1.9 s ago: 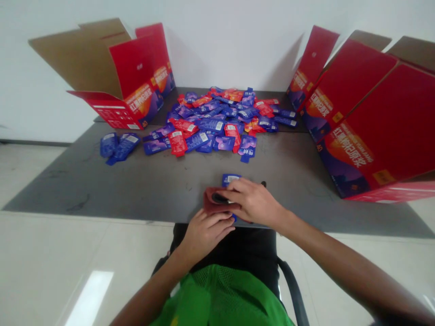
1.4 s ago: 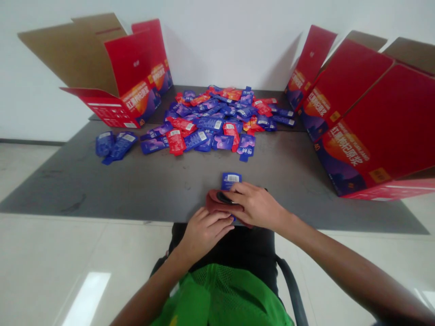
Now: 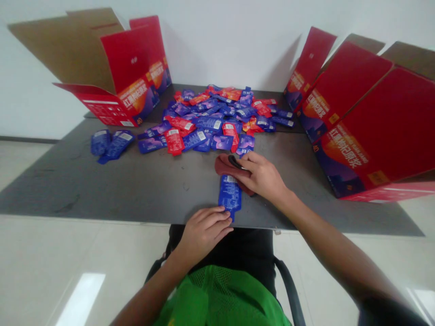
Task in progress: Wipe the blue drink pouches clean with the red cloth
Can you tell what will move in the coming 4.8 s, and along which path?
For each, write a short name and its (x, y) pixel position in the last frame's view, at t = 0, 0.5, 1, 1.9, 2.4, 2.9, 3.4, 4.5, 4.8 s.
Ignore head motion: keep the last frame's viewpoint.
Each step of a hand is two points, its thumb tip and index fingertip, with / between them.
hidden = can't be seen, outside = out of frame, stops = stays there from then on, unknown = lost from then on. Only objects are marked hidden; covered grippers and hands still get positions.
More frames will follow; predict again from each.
red cloth: (230, 168) (238, 162) (265, 171) (269, 171) (265, 172) stops
blue drink pouch: (230, 195) (230, 193) (231, 195) (101, 139) (104, 137) stops
blue drink pouch: (152, 144) (152, 144) (152, 144) (152, 144) (152, 144) (152, 144) (153, 142) (165, 179) (172, 173)
red drink pouch: (174, 141) (174, 141) (174, 141) (174, 141) (174, 141) (174, 141) (174, 141) (177, 159) (179, 158)
left hand: (231, 228)/(233, 222) (233, 230)/(233, 223) (231, 230)/(236, 205) (69, 136)/(77, 137) (87, 143)/(97, 137) (109, 149)/(113, 146) (154, 148)/(153, 146) (170, 187)/(167, 176) (175, 180)/(175, 171)
right hand: (232, 174)/(231, 163) (239, 165)/(238, 157) (265, 173)/(268, 170) (268, 172)/(270, 169) (265, 174)/(268, 171) (264, 175)/(265, 169) stops

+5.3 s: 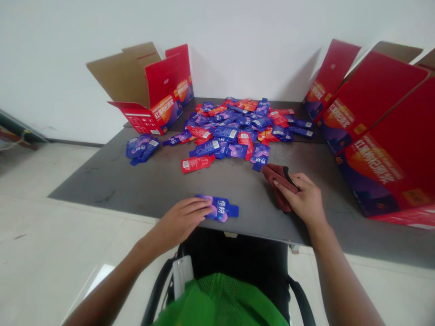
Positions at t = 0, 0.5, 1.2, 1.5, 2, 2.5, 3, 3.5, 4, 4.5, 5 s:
red cloth: (278, 183) (279, 182) (216, 213) (232, 178) (226, 182) (217, 196) (210, 213) (209, 211) (209, 209) (209, 210) (215, 202)
blue drink pouch: (217, 209) (224, 202) (233, 194) (229, 202) (227, 205) (226, 210) (232, 192) (232, 190) (234, 188) (233, 189) (228, 198)
left hand: (202, 217)/(216, 208) (237, 238)/(238, 217) (220, 240)/(231, 234) (220, 238)/(231, 234) (219, 236)/(229, 232) stops
right hand: (277, 184)/(278, 180) (278, 183)/(279, 179) (224, 217)/(216, 204) (235, 187)/(231, 175) (234, 189)/(228, 177) (225, 199)/(220, 187) (220, 213)/(211, 200) (220, 214)/(211, 203) (219, 210)/(212, 198) (219, 210)/(212, 199) (221, 206)/(215, 195)

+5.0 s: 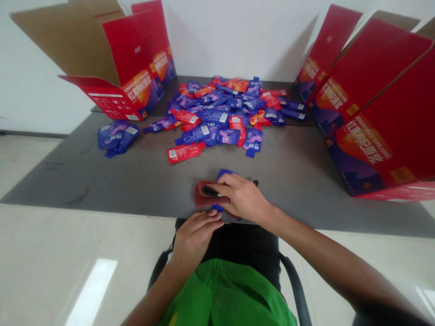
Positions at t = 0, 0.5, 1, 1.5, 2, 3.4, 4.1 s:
red cloth: (208, 194) (213, 188) (268, 170) (272, 169) (278, 167) (217, 192) (222, 174)
blue drink pouch: (222, 188) (220, 199) (225, 189) (228, 190) (233, 194) (228, 190) (226, 197)
left hand: (216, 225)/(224, 223) (216, 225)/(225, 223) (230, 226)/(231, 202) (218, 212)/(224, 204) (229, 185)/(226, 165) (225, 224)/(232, 215) (226, 224)/(233, 215)
right hand: (215, 197)/(208, 186) (218, 191)/(212, 180) (272, 171)/(270, 166) (274, 170)/(274, 165) (279, 167)/(279, 162) (225, 192)/(216, 184) (230, 179)/(224, 167)

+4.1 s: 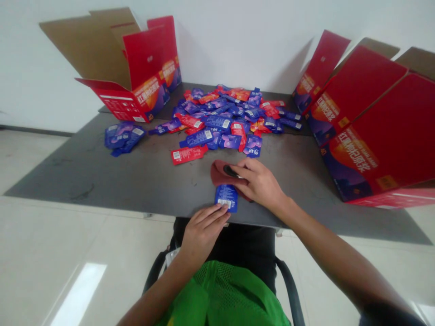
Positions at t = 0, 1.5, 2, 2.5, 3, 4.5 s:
red cloth: (224, 175) (215, 199) (215, 202) (219, 178) (234, 159) (254, 154)
blue drink pouch: (226, 197) (226, 181) (227, 181) (226, 196) (226, 189) (119, 126)
left hand: (225, 222)/(232, 214) (224, 220)/(230, 214) (225, 220)/(230, 214) (225, 220)/(230, 214) (229, 221)/(231, 211) (95, 120)/(97, 122)
right hand: (230, 180)/(225, 168) (224, 199)/(216, 188) (226, 204)/(217, 194) (225, 184)/(220, 173) (236, 162)/(234, 154) (255, 155)/(255, 152)

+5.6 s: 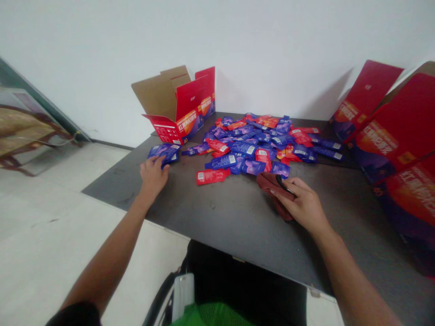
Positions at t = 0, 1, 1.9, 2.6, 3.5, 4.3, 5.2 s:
red cloth: (273, 191) (274, 191) (293, 183) (238, 218) (239, 205) (250, 191) (249, 193)
blue drink pouch: (222, 162) (223, 162) (249, 213) (249, 206) (246, 223) (248, 217) (248, 218)
left hand: (170, 166)/(167, 159) (219, 161)/(221, 157) (243, 219)/(245, 202) (250, 266)/(251, 243) (250, 264)/(251, 248) stops
right hand: (275, 192)/(274, 183) (275, 192)/(274, 183) (292, 183)/(291, 178) (247, 222)/(242, 210) (247, 212)/(241, 199) (255, 201)/(251, 189) (254, 200)/(249, 188)

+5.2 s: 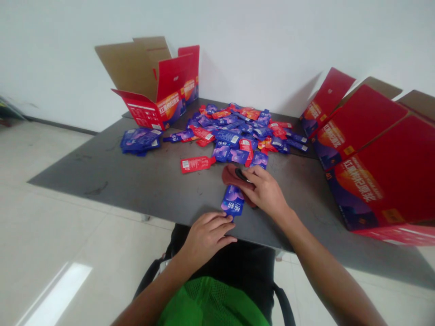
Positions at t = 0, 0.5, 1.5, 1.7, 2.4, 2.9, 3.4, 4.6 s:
red cloth: (235, 177) (230, 186) (224, 205) (235, 178) (226, 198) (247, 174) (278, 166) (228, 202)
blue drink pouch: (233, 199) (232, 204) (236, 190) (232, 199) (234, 192) (234, 196) (237, 194) (241, 191)
left hand: (236, 239)/(235, 224) (236, 238)/(235, 225) (236, 237)/(235, 224) (235, 238)/(235, 224) (236, 238)/(235, 224) (236, 242)/(236, 224) (248, 213)/(238, 189) (230, 238)/(238, 228)
right hand: (240, 183)/(235, 173) (235, 191)/(230, 180) (231, 206)/(225, 195) (236, 185)/(235, 178) (234, 201)/(228, 191) (248, 179)/(247, 171) (278, 168)/(279, 166) (236, 204)/(229, 194)

